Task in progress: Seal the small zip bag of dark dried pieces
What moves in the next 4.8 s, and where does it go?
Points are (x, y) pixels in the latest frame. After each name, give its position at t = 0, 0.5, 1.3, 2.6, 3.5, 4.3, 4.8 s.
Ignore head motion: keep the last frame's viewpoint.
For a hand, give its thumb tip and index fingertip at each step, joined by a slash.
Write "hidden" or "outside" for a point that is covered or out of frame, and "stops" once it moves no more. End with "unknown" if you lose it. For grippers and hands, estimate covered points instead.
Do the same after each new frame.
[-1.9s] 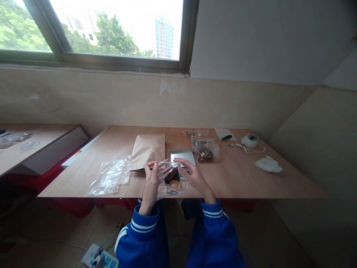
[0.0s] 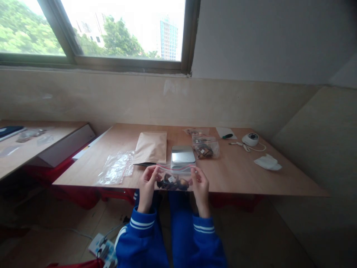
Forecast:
small clear zip bag of dark dried pieces: (174, 179) (175, 182) (178, 179) (180, 182) stops
left hand: (158, 169)/(159, 169) (156, 170)/(156, 171) (159, 171)/(160, 171) (165, 171)/(164, 172) (170, 176)/(168, 177) (168, 174)/(168, 175) (171, 175)/(171, 174)
right hand: (192, 170)/(190, 168) (197, 170)/(193, 167) (200, 172)/(198, 172) (195, 175)/(193, 175) (194, 174)/(192, 175) (194, 173)/(193, 174) (191, 175)/(190, 171)

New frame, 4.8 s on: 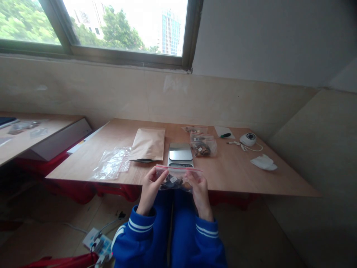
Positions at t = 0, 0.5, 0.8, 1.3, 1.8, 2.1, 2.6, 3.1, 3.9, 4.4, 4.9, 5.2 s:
left hand: (167, 172)/(168, 170) (167, 172)/(167, 171) (167, 173)/(168, 170) (170, 175)/(170, 172) (172, 177)/(170, 173) (172, 177)/(172, 175) (171, 176)/(172, 177) (172, 174)/(172, 174) (169, 175)/(169, 175) (168, 175)/(168, 175) (175, 176)/(174, 176) (163, 167)/(170, 175)
right hand: (187, 172)/(186, 168) (186, 173)/(185, 174) (187, 174)/(187, 175) (183, 175)/(184, 176) (184, 176)/(184, 174) (180, 175)/(179, 176) (180, 175)/(179, 173) (176, 173)/(175, 171) (173, 173)/(174, 167) (175, 173)/(180, 164) (179, 174)/(185, 171) (181, 174)/(185, 169)

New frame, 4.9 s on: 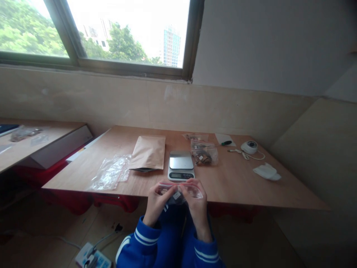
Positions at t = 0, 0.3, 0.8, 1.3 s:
small clear zip bag of dark dried pieces: (177, 194) (176, 194) (210, 166) (207, 161)
left hand: (176, 187)/(175, 186) (163, 177)/(171, 186) (136, 176)/(147, 183) (140, 175)/(143, 171)
right hand: (180, 185)/(186, 182) (182, 185)/(186, 179) (215, 156)/(221, 153) (201, 171)/(204, 162)

